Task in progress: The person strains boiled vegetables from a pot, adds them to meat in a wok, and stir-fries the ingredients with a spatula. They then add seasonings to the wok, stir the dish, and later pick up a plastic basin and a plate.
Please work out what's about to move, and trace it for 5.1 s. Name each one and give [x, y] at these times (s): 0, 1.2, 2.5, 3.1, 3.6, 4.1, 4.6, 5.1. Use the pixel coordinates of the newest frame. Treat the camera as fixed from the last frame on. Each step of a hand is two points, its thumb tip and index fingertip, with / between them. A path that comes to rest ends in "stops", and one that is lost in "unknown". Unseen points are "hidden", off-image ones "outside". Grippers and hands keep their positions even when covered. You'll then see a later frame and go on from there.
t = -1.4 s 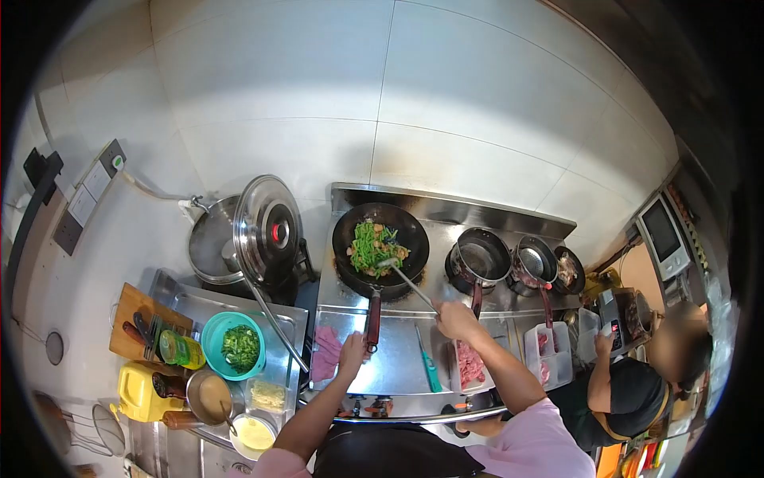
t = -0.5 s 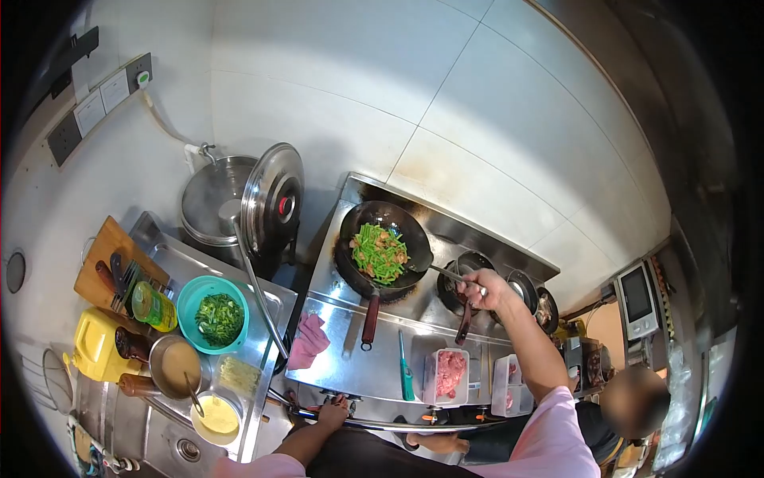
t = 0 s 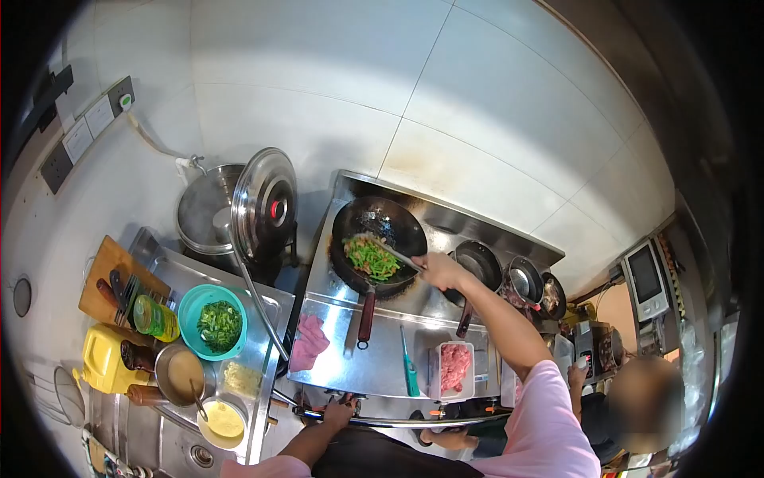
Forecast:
long metal spatula: [395, 253] [408, 267] [416, 284] [436, 256] [441, 252] [396, 243] [408, 273] [417, 282]
left hand: [347, 413]/[354, 404] [362, 399]/[364, 398] outside outside/[336, 461] [331, 423]/[327, 421] [349, 396]/[350, 392] [355, 394]/[356, 391] [345, 398]/[346, 394]
right hand: [425, 277]/[414, 262] [432, 307]/[429, 290] [459, 299]/[449, 289] [462, 253]/[460, 256] [470, 251]/[477, 251] [430, 264]/[426, 259] [434, 305]/[433, 299] [440, 312]/[434, 301]

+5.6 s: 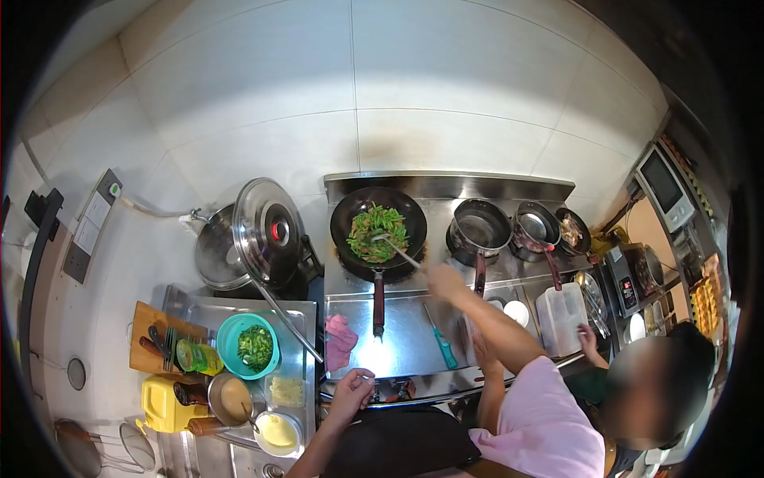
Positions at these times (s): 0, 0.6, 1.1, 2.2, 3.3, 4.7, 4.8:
long metal spatula: [401, 252] [418, 235] [422, 222] [411, 236] [412, 260] [407, 262] [407, 273]
left hand: [372, 379]/[373, 376] [366, 381]/[366, 378] [364, 385]/[364, 382] [382, 386]/[381, 382] [358, 413]/[358, 408] [271, 459]/[264, 458] [282, 447]/[275, 442]
right hand: [434, 280]/[430, 270] [453, 250]/[449, 247] [451, 226]/[453, 230] [438, 256]/[434, 246] [446, 288]/[435, 275] [425, 297]/[424, 279] [431, 292]/[431, 282]

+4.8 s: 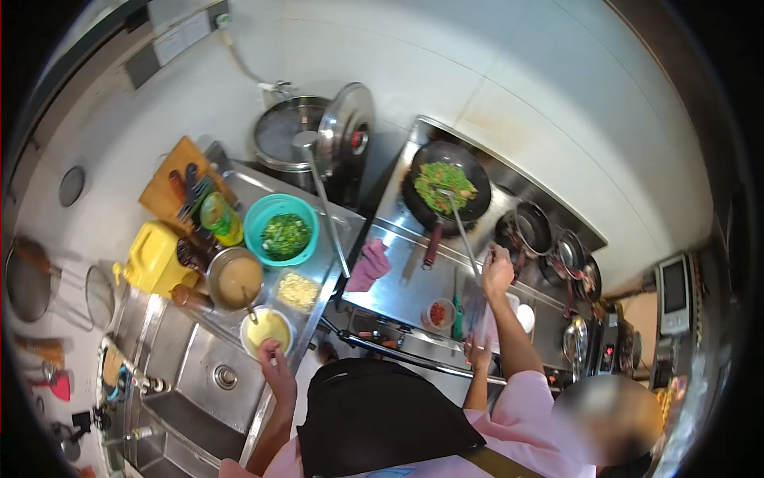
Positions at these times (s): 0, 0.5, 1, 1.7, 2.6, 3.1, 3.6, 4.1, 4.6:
small plastic tub of chopped red chili: [439, 314] [440, 313] [431, 313] [417, 307] [410, 292] [401, 282] [406, 271] [408, 275] [408, 259]
small metal spoon: hidden hidden [436, 319] [423, 313] [504, 168] [484, 183] [419, 273] [420, 282] [457, 205]
left hand: [280, 349]/[275, 341] [430, 321]/[422, 318] [420, 320]/[415, 317] [406, 315]/[400, 313] [397, 303]/[392, 301] [387, 295]/[381, 295] [390, 280]/[385, 279] [390, 283]/[386, 282] [390, 268]/[387, 268]
right hand: [492, 254]/[495, 246] [448, 300]/[449, 295] [443, 321]/[445, 321] [430, 311]/[429, 314] [507, 179]/[507, 182] [492, 184]/[491, 187] [430, 282]/[429, 277] [435, 283]/[433, 283] [475, 211]/[474, 214]

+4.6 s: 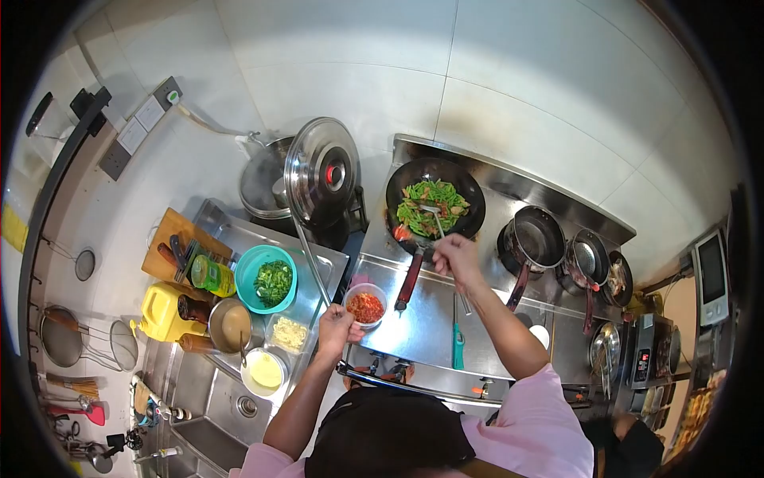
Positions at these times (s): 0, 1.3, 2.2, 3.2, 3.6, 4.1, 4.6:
long metal spatula: [443, 235] [443, 235] [461, 247] [462, 200] [464, 226] [470, 261] [458, 243]
small plastic tub of chopped red chili: [365, 306] [208, 378] [232, 365] stops
left hand: [351, 315]/[349, 315] [207, 396]/[206, 397] [229, 373]/[232, 373] [312, 349]/[311, 344] [416, 272]/[416, 282] [418, 309]/[410, 318] [417, 290]/[411, 298]
right hand: [438, 244]/[437, 247] [459, 256]/[466, 246] [492, 279]/[492, 261] [478, 216]/[478, 218] [501, 257]/[494, 249] [502, 296]/[499, 288] [490, 288]/[484, 276]

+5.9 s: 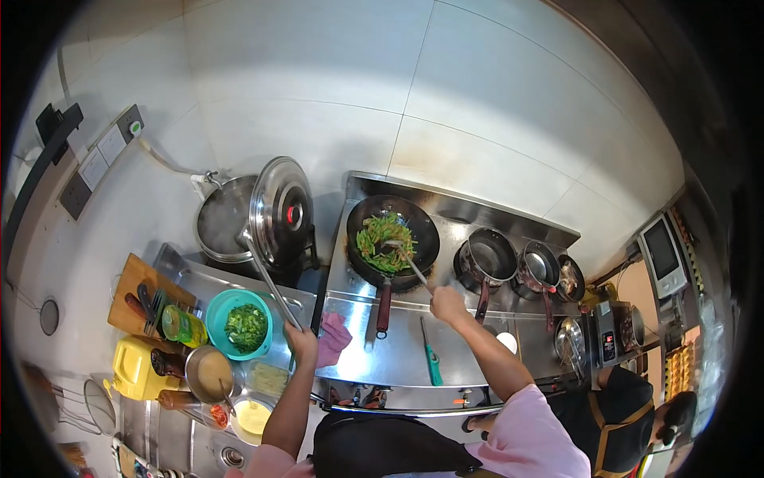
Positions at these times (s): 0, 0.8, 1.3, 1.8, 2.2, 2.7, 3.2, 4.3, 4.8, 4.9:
long metal spatula: [413, 266] [422, 271] [419, 274] [418, 274] [435, 260] [412, 256] [405, 247] [422, 217] [436, 269] [437, 272]
long-handled steel ladle: [270, 282] [222, 260] [268, 263] [369, 284] [349, 247] [254, 260] [273, 284] [281, 296] stops
left hand: [303, 328]/[286, 319] [228, 275]/[229, 277] [257, 339]/[271, 323] [366, 344]/[368, 329] [340, 331]/[328, 308] [284, 308]/[274, 300] [300, 325]/[283, 318] [378, 312]/[380, 314] [397, 312]/[391, 311] [396, 313]/[391, 312]
right hand: [438, 300]/[433, 289] [443, 317]/[446, 301] [426, 293]/[426, 293] [425, 294]/[423, 293] [454, 297]/[452, 285] [447, 275]/[444, 273] [431, 265]/[432, 266] [443, 229]/[446, 229] [479, 292]/[460, 279] [473, 298]/[458, 284]

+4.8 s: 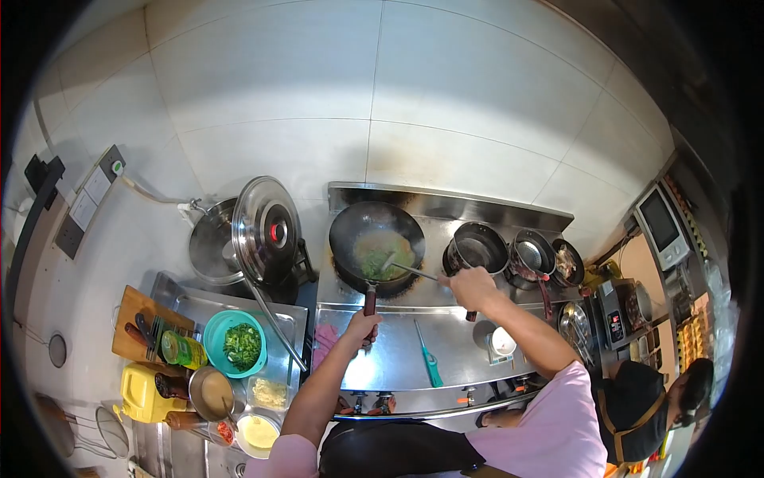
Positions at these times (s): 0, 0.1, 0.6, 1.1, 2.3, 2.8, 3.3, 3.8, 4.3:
long metal spatula: [414, 271] [417, 275] [421, 265] [386, 258] [408, 269] [408, 261] [412, 278] [408, 276] [433, 264]
left hand: [383, 318]/[378, 318] [383, 319]/[378, 318] [381, 321]/[376, 318] [380, 321]/[376, 318] [376, 320]/[370, 319] [376, 320]/[370, 318] [377, 318]/[372, 321] [363, 330]/[363, 329] [344, 386]/[345, 383]
right hand: [460, 290]/[440, 279] [457, 297]/[441, 284] [453, 265]/[450, 261] [418, 265]/[422, 266] [432, 288]/[437, 287] [430, 272]/[434, 273] [441, 292]/[442, 288] [430, 293]/[429, 297] [465, 277]/[467, 275]

